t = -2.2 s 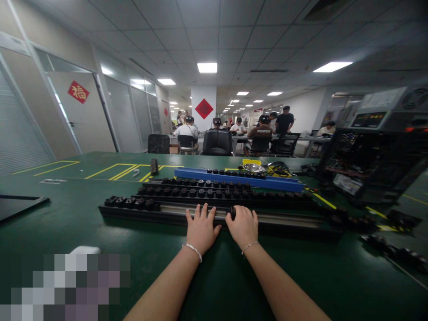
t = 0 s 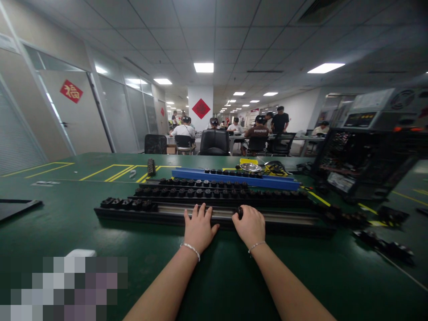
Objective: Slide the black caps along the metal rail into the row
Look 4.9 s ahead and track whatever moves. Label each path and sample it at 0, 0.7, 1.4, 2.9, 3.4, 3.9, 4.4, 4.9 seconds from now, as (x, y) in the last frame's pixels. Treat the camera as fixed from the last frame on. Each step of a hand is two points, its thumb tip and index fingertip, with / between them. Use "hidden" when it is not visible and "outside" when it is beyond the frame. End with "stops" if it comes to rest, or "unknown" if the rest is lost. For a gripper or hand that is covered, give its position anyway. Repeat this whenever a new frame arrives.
black round cap: (241, 212) (244, 212) (246, 212) (251, 211) (252, 212) (255, 213) (260, 213) (265, 214)
left hand: (218, 224)/(212, 208) (218, 224)/(212, 208) (216, 224)/(212, 208) (218, 219)/(211, 208) (216, 218)/(211, 208) (214, 218)/(211, 208) stops
right hand: (238, 213)/(239, 211) (240, 212)/(243, 208) (243, 213)/(245, 206) (247, 213)/(251, 205) (249, 213)/(252, 206) (252, 213)/(255, 206) (257, 214)/(260, 209) (261, 214)/(262, 212)

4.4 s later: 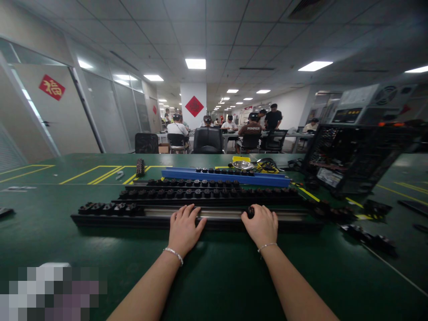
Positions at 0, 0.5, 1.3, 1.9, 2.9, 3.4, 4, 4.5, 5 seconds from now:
black round cap: (251, 212) (256, 213) (260, 213) (262, 212) (266, 212) (268, 212) (271, 211) (272, 211) (276, 212)
right hand: (247, 213)/(251, 207) (252, 213)/(253, 210) (255, 213)/(258, 208) (257, 213)/(261, 206) (261, 212)/(264, 207) (263, 213)/(266, 206) (266, 213)/(269, 206) (268, 212)/(270, 205) (271, 213)/(275, 205)

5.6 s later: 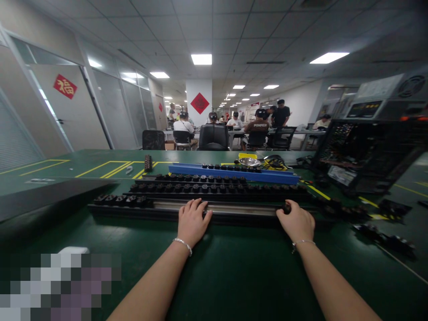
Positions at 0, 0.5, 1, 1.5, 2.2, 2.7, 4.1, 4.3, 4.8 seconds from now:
black round cap: (287, 208) (288, 208) (291, 208) (293, 208) (297, 209) (302, 210) (313, 210) (317, 211) (320, 212)
right hand: (282, 209)/(286, 202) (282, 209)/(287, 202) (283, 209)/(287, 201) (287, 209)/(290, 202) (291, 210)/(294, 203) (294, 210)/(298, 204) (304, 209)/(312, 205) (307, 210)/(315, 206) (310, 210)/(317, 207)

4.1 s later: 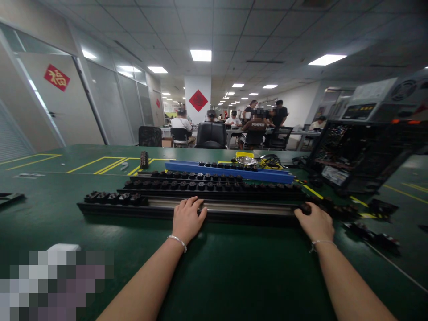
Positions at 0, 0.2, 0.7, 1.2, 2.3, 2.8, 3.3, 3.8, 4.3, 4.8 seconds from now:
black round cap: (306, 209) (310, 210) (313, 210) (318, 210) (332, 216) (331, 212) hidden hidden hidden hidden
left hand: (205, 208)/(203, 200) (205, 208)/(203, 201) (205, 208)/(203, 201) (205, 208)/(203, 201) (204, 208)/(203, 201) (203, 208)/(202, 201) (192, 201)/(191, 194) (156, 198)/(147, 194) (151, 199)/(148, 197) (153, 200)/(150, 197)
right hand: (298, 208)/(306, 203) (301, 208)/(308, 205) (304, 209)/(310, 205) (309, 208)/(317, 206) (324, 211)/(328, 212) (324, 212)/(330, 210) unknown

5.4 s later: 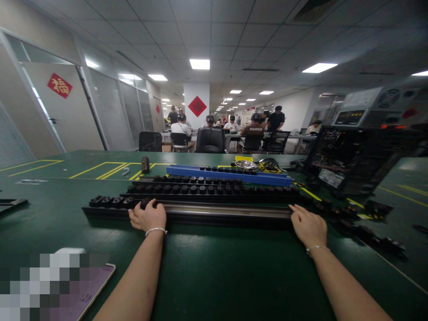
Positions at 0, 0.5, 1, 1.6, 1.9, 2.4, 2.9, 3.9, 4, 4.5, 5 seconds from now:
black round cap: (145, 204) (147, 204) (149, 204) (150, 204) (152, 204) (153, 204) (155, 204) (161, 204) stops
left hand: (157, 204)/(155, 201) (158, 205)/(157, 201) (160, 204)/(159, 201) (161, 204)/(160, 200) (163, 204)/(161, 200) (163, 204)/(162, 201) (165, 205)/(164, 200) (170, 205)/(168, 200) (170, 205)/(169, 201) (169, 206)/(170, 203) (168, 205)/(156, 198)

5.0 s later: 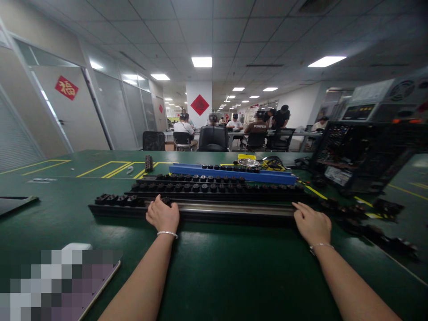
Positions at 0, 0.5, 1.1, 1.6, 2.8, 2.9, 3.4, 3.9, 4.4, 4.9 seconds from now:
black round cap: (166, 202) (170, 202) (172, 202) (175, 202) (178, 202) (179, 202) (180, 202) (180, 202) (183, 202) (184, 203)
left hand: (171, 203)/(159, 196) (173, 203)/(164, 196) (176, 203)/(168, 195) (178, 203)/(171, 195) (182, 203)/(174, 195) (182, 203)/(175, 195) (183, 203)/(175, 194) (184, 203)/(176, 194) (187, 203)/(179, 194) (189, 203)/(182, 195)

